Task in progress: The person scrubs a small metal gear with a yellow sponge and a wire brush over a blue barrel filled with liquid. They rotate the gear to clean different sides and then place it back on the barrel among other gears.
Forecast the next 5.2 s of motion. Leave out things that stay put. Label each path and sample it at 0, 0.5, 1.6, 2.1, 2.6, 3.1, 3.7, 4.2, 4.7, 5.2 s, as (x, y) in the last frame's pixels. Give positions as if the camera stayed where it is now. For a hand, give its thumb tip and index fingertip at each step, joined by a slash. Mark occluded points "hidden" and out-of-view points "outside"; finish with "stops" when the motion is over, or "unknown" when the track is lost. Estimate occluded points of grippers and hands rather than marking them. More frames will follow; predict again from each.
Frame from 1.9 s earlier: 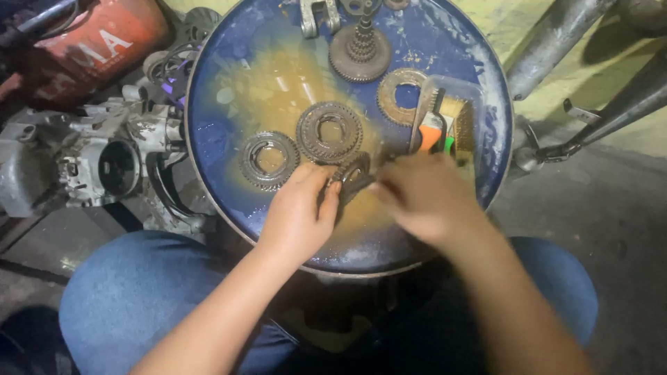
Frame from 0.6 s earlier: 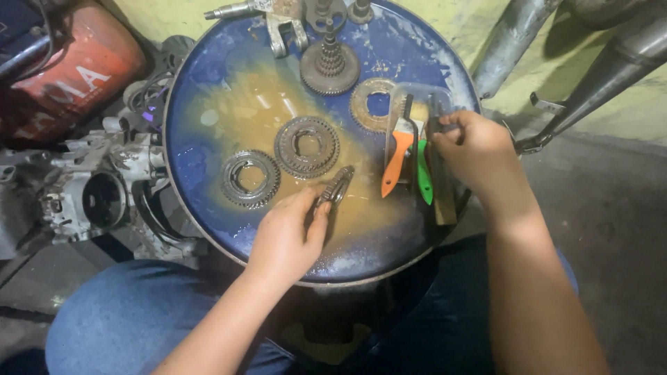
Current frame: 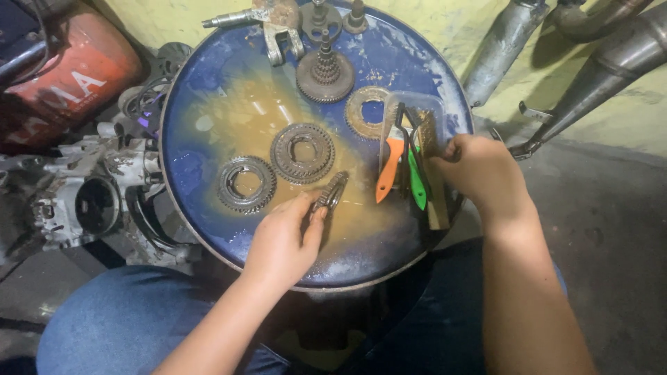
small metal gear: (330, 195) (328, 196) (321, 197) (322, 201) (325, 201) (329, 198) (312, 214) (314, 217) (330, 211) (335, 190)
yellow wooden wire brush: (432, 172) (430, 172) (446, 164) (423, 155) (417, 142) (396, 136) (340, 189) (336, 191) (343, 188) (345, 192)
left hand: (322, 212)/(319, 196) (319, 210)/(316, 200) (314, 218)/(310, 197) (313, 220)/(317, 203) (313, 222)/(321, 208) (315, 218)/(325, 203) (320, 214)/(327, 201) (327, 217)/(332, 199) (334, 228)/(334, 192) (344, 232)/(332, 182)
right hand: (437, 160)/(453, 162) (429, 177)/(452, 164) (471, 165)/(465, 159) (449, 165)/(443, 146) (472, 114)/(408, 131) (431, 135)/(415, 159) (364, 176)/(374, 196) (350, 174)/(363, 190) (357, 162)/(367, 183) (359, 174)/(364, 185)

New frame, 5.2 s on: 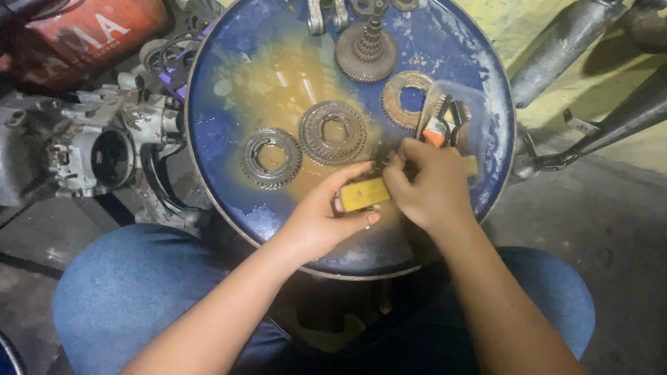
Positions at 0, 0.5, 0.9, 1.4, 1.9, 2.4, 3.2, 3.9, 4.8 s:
small metal gear: (371, 177) (366, 202) (363, 207) (370, 178) (369, 178) (369, 184) (372, 177) stops
yellow wooden wire brush: (409, 181) (424, 171) (421, 173) (411, 181) (424, 172) (418, 178) (437, 169) (427, 173) (423, 177)
right hand: (396, 163)/(399, 175) (409, 155)/(415, 166) (410, 160)/(413, 168) (398, 171)/(401, 175) (410, 160)/(419, 168) (373, 174)/(409, 172) (414, 158)/(423, 168) (405, 166)/(417, 175) (403, 168)/(414, 176)

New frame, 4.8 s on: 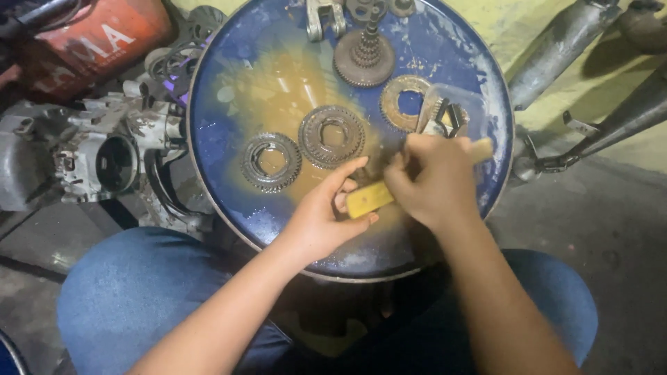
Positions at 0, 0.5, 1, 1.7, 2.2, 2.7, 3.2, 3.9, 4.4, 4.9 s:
small metal gear: (364, 178) (357, 174) (359, 203) (352, 176) (355, 195) (349, 175) (348, 176) (349, 179) (350, 178) (347, 170)
yellow wooden wire brush: (419, 177) (425, 169) (429, 169) (426, 171) (426, 164) (422, 170) (427, 165) (426, 160) (434, 160) (421, 163)
left hand: (366, 223)/(358, 160) (366, 220)/(351, 154) (362, 220)/(359, 157) (362, 212)/(359, 157) (362, 215)/(355, 157) (362, 214)/(353, 155) (361, 212)/(352, 153) stops
right hand: (399, 169)/(410, 177) (399, 155)/(414, 166) (408, 153)/(419, 167) (407, 155)/(417, 171) (405, 147)/(418, 163) (403, 153)/(414, 166) (406, 146)/(416, 161) (403, 141)/(416, 155) (414, 139)/(427, 156) (402, 149)/(412, 159)

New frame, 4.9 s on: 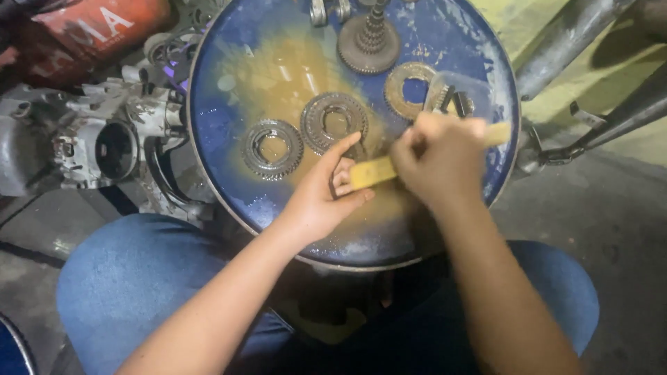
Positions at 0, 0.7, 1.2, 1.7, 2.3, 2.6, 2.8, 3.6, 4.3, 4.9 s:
small metal gear: (354, 160) (354, 161) (357, 167) (358, 162) (357, 184) (363, 187) (363, 173) (354, 190) (350, 181) (355, 170)
yellow wooden wire brush: (429, 154) (434, 153) (438, 152) (423, 162) (432, 154) (437, 152) (413, 171) (421, 156) (427, 155) (424, 164)
left hand: (366, 198)/(355, 141) (365, 199)/(351, 140) (366, 200)/(355, 143) (371, 202)/(358, 140) (366, 206)/(356, 150) (370, 210)/(359, 151) (375, 213)/(363, 152) (382, 210)/(363, 148) (372, 209)/(356, 149) (371, 210)/(357, 151)
right hand: (410, 140)/(421, 151) (410, 135)/(427, 152) (419, 130)/(431, 148) (397, 147)/(411, 160) (411, 132)/(423, 148) (414, 132)/(428, 149) (385, 160)/(401, 168) (399, 140)/(409, 152) (401, 140)/(416, 156) (401, 152)/(415, 163)

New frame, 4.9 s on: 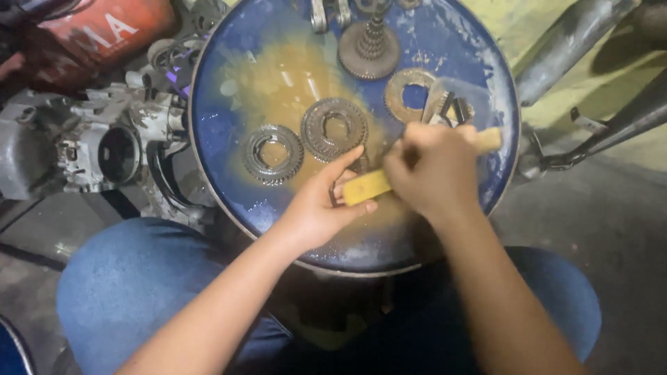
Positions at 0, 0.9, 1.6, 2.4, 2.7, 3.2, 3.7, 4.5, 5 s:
small metal gear: (352, 172) (344, 178) (352, 177) (352, 197) (351, 196) (353, 184) (360, 178) (358, 183) (352, 191)
yellow wooden wire brush: (421, 166) (428, 157) (444, 155) (429, 161) (430, 160) (424, 164) (424, 170) (428, 170) (427, 175)
left hand: (368, 211)/(354, 153) (366, 210)/(350, 153) (365, 210)/(350, 155) (357, 225)/(357, 149) (353, 220)/(362, 156) (358, 216)/(367, 150) (359, 221)/(372, 153) (345, 221)/(374, 153) (354, 229)/(369, 158)
right hand: (398, 153)/(412, 165) (403, 142)/(418, 153) (420, 134)/(433, 154) (410, 138)/(424, 158) (409, 138)/(425, 156) (401, 146)/(415, 162) (399, 153)/(414, 167) (405, 154)/(417, 168) (408, 159)/(417, 171)

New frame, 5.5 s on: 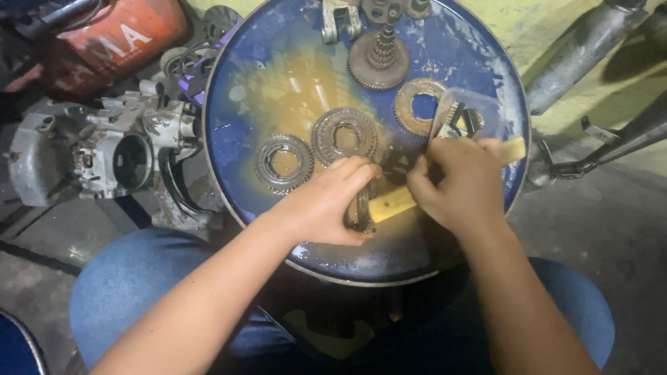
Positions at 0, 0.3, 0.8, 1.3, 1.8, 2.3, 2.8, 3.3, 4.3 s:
yellow wooden wire brush: (446, 179) (447, 178) (431, 182) (411, 196) (444, 167) (438, 176) (413, 194) (445, 170) (406, 199)
right hand: (423, 164)/(433, 176) (419, 166)/(432, 173) (406, 177)/(416, 180) (379, 198)/(393, 200) (413, 160)/(431, 165) (413, 171)/(424, 176) (382, 189)/(396, 195) (418, 163)/(432, 169) (372, 191)/(389, 200)

